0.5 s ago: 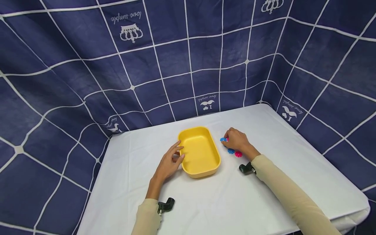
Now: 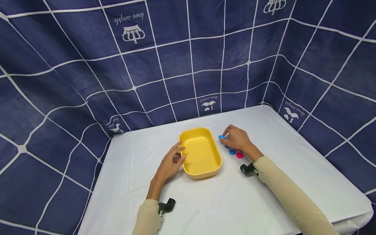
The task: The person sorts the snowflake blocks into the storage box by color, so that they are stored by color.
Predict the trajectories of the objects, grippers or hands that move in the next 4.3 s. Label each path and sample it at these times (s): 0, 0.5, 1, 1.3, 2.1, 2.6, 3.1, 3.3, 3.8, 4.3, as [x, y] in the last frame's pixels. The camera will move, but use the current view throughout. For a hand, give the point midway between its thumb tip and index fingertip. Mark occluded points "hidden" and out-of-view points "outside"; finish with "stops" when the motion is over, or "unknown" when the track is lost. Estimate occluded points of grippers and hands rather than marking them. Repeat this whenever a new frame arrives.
blue snowflake block: [222, 138] [216, 134] [204, 141] [196, 147] [192, 161] [192, 166] [193, 169] stops
right hand: [222, 139] [216, 136] [203, 143] [195, 149] [190, 164] [190, 169] [192, 172] [192, 172] [191, 169] [191, 153]

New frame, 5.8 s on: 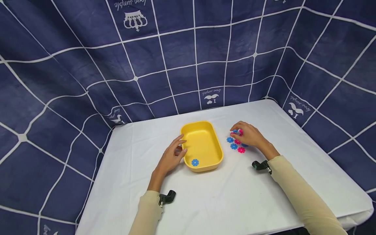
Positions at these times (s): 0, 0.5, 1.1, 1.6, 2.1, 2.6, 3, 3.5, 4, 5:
blue snowflake block: [230, 140] [230, 140] [230, 140] [228, 139] [228, 138] [227, 135] [226, 133] [222, 131] [216, 131] [199, 133]
right hand: [231, 135] [232, 140] [230, 141] [229, 141] [228, 140] [228, 137] [228, 135] [223, 133] [216, 132] [199, 133]

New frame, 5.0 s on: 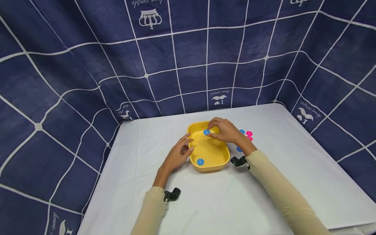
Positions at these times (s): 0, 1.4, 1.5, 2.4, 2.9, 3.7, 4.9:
blue snowflake block: [207, 133] [196, 146] [197, 147] [198, 154] stops
right hand: [206, 133] [196, 147] [197, 149] [198, 156] [198, 156] [195, 148] [218, 130]

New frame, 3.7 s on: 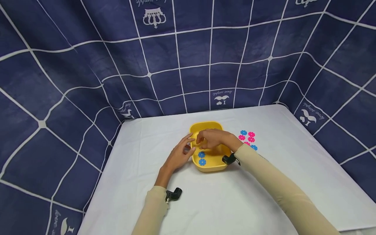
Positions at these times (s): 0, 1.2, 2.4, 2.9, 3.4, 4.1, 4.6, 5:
right hand: [197, 147] [220, 130] [243, 129] [244, 132] [244, 133] [244, 133] [245, 131] [243, 129]

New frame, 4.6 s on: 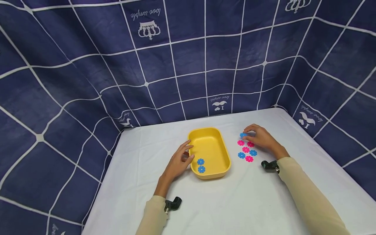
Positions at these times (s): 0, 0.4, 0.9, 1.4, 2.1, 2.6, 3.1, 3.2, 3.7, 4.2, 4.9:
blue snowflake block: [243, 135] [241, 132] [238, 132] [228, 131] [217, 132] [210, 131] [201, 135] [200, 135] [196, 139] [196, 145] [197, 154]
right hand: [243, 137] [241, 134] [238, 134] [227, 133] [217, 133] [209, 132] [200, 136] [198, 137] [195, 140] [195, 148] [196, 156]

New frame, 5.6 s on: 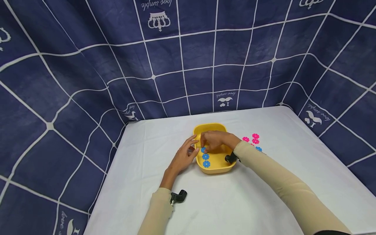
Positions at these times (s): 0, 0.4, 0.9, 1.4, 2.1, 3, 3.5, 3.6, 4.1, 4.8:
right hand: [202, 152] [201, 153] [200, 151] [200, 145] [201, 139] [211, 132] [221, 132] [222, 132] [232, 134] [241, 139]

